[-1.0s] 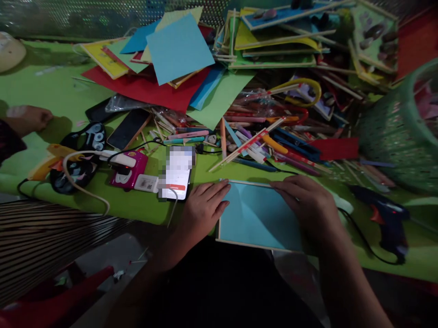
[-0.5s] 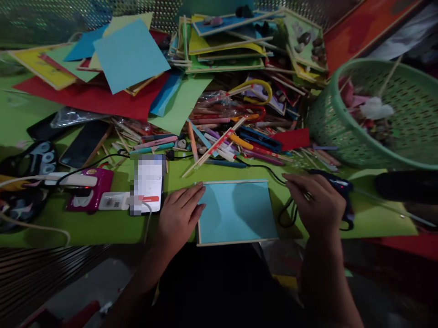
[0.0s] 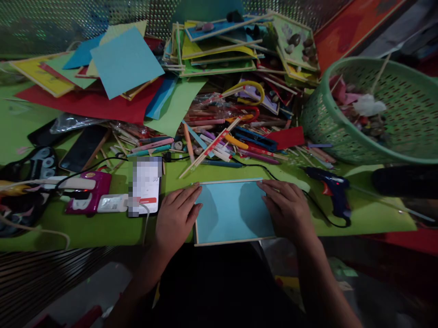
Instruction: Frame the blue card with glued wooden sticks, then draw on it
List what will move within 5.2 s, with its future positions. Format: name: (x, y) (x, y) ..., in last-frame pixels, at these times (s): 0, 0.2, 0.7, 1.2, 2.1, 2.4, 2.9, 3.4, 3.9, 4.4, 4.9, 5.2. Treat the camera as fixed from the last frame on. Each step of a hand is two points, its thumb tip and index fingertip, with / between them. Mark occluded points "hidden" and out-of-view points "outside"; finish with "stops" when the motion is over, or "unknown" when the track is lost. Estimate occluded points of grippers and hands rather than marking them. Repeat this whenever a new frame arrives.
blue card edged with wooden sticks: (233, 212) (233, 212) (233, 212) (233, 212) (233, 212) (233, 212) (231, 213) (222, 224) (217, 230) (219, 222) stops
left hand: (201, 203)/(206, 188) (201, 203)/(205, 189) (201, 203)/(206, 188) (201, 202)/(206, 185) (201, 203)/(201, 184) (200, 202)/(201, 185) (194, 219)/(203, 207) (190, 243)/(195, 238) (200, 274)/(208, 265) (201, 209)/(207, 191) (188, 164)/(190, 165) (187, 165)/(191, 165)
right hand: (266, 195)/(255, 183) (264, 195)/(254, 181) (263, 195)/(254, 179) (263, 194)/(254, 179) (243, 197)/(235, 184) (243, 196)/(236, 183) (256, 236)/(247, 225) (259, 234)/(252, 234) (249, 198)/(241, 195) (244, 195)/(239, 183) (248, 159)/(241, 150) (255, 154)/(248, 149)

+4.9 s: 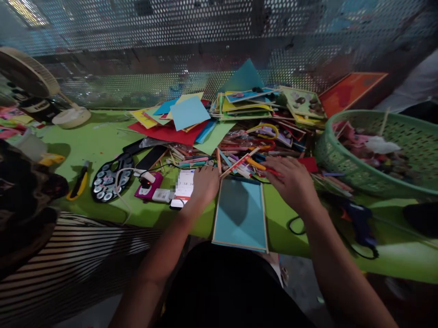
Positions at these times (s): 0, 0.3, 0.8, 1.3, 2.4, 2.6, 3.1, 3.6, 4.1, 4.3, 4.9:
thin wooden stick: hidden hidden (255, 189) (252, 174) (250, 188) (250, 189) (250, 189) (250, 189) (251, 188) (251, 188) (261, 187)
left hand: (218, 175)/(219, 176) (218, 174)/(220, 176) (241, 193)/(242, 196) (229, 204)/(233, 193) (225, 197)/(229, 192) (225, 197)/(229, 193) (225, 197)/(228, 194) (225, 199)/(230, 188) (226, 198)/(231, 187) (226, 198)/(231, 187) (256, 191)/(257, 186)
right hand: (265, 172)/(260, 166) (271, 170)/(265, 166) (268, 175)/(262, 174) (262, 179)/(258, 182) (271, 190)/(271, 191) (269, 192)/(269, 193) (267, 191)/(267, 194) (266, 190)/(266, 193) (268, 190)/(267, 192) stops

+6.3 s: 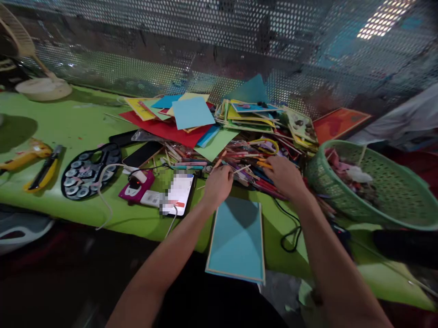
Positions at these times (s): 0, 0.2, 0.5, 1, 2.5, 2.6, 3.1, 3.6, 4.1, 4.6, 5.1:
thin wooden stick: (237, 170) (236, 165) (249, 159) (266, 167) (247, 168) (246, 170) (240, 192) (242, 200) stops
orange-handled cutting pliers: (266, 165) (284, 156) (294, 153) (292, 173) (276, 182) stops
left hand: (230, 175)/(234, 175) (229, 172)/(233, 173) (245, 162)/(248, 166) (265, 168)/(261, 175) (242, 164)/(242, 167) (245, 167)/(242, 170) (220, 186)/(219, 181) (215, 197)/(220, 196) (219, 200)/(225, 196) stops
right hand: (264, 167)/(264, 168) (281, 160)/(283, 163) (299, 166)/(296, 168) (277, 179)/(264, 166) (273, 179)/(272, 168) (282, 177)/(272, 169) (263, 198)/(261, 199) (257, 203)/(254, 204) (258, 201)/(255, 202) (262, 201)/(260, 203) (263, 200)/(262, 204)

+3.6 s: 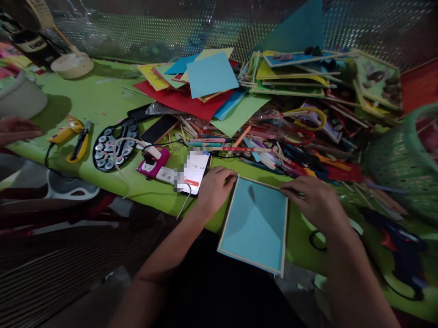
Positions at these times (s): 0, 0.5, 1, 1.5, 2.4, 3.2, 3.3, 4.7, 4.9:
thin wooden stick: (264, 184) (264, 184) (267, 183) (267, 182) (296, 170) (276, 149) (277, 146) (278, 159) (281, 159)
orange-handled cutting pliers: (311, 164) (311, 164) (311, 164) (311, 164) (311, 164) (333, 165) (325, 166) (285, 170) (287, 171)
left hand: (232, 178)/(237, 177) (236, 181)/(243, 178) (237, 179)/(243, 176) (236, 180)/(242, 176) (282, 171)/(282, 175) (271, 152)/(269, 160) (271, 150)/(269, 159) (272, 165)/(271, 167) (274, 164)/(272, 165)
right hand: (282, 188)/(279, 189) (285, 186)/(280, 187) (290, 186)/(286, 189) (291, 186)/(289, 190) (314, 165)/(311, 160) (321, 171)/(331, 146) (313, 177)/(318, 148) (282, 185)/(275, 167) (283, 183)/(275, 163)

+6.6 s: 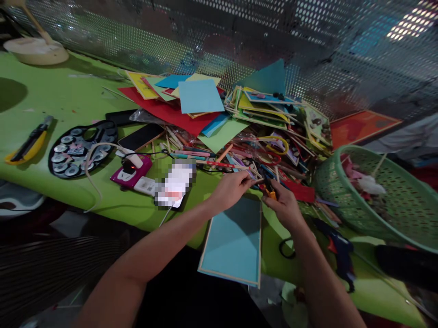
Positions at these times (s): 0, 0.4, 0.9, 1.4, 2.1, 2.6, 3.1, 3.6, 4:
thin wooden stick: (253, 182) (248, 170) (248, 170) (249, 190) (240, 197) (251, 187) (252, 186) (254, 196) hidden
orange-handled cutting pliers: (269, 188) (285, 179) (269, 176) (270, 175) (270, 175) (270, 175) (270, 175) (274, 177) (298, 172)
left hand: (256, 181)/(247, 189) (247, 171)/(247, 177) (240, 179)/(251, 171) (242, 183)/(247, 181) (227, 190)/(230, 192) (227, 191)/(230, 194) (231, 193)/(231, 194) (244, 194)/(242, 196) (239, 192)/(241, 195)
right hand: (262, 197)/(257, 186) (275, 180)/(283, 163) (270, 176)/(263, 172) (258, 197)/(254, 199) (253, 199)/(249, 201) (271, 194)/(270, 196) (269, 194)/(270, 194) (274, 186)/(275, 185) (300, 181)/(304, 180)

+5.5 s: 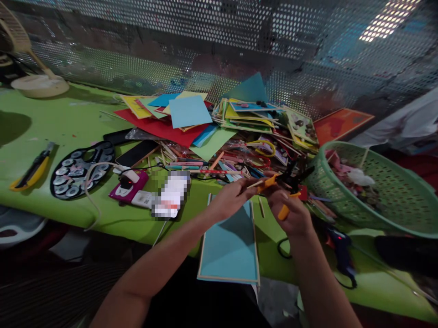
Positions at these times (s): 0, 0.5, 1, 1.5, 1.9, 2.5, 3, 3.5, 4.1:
thin wooden stick: (254, 184) (253, 185) (250, 184) (248, 184) (249, 184) (246, 194) (245, 197) (235, 189) (235, 189)
orange-handled cutting pliers: (285, 188) (268, 192) (265, 192) (262, 191) (270, 184) (268, 179) (263, 181) stops
left hand: (257, 188)/(258, 185) (252, 185)/(254, 187) (249, 186)/(252, 189) (248, 187)/(249, 190) (249, 183)/(250, 189) (236, 195)/(245, 197) (232, 198)/(239, 202) (218, 185)/(221, 186) (217, 194)/(220, 195)
right hand: (279, 190)/(259, 179) (256, 195)/(256, 188) (254, 195)/(253, 188) (252, 194)/(254, 193) (259, 188)/(259, 186) (261, 183)/(269, 171) (252, 200)/(247, 202) (248, 201)/(248, 203) (251, 197)/(251, 199)

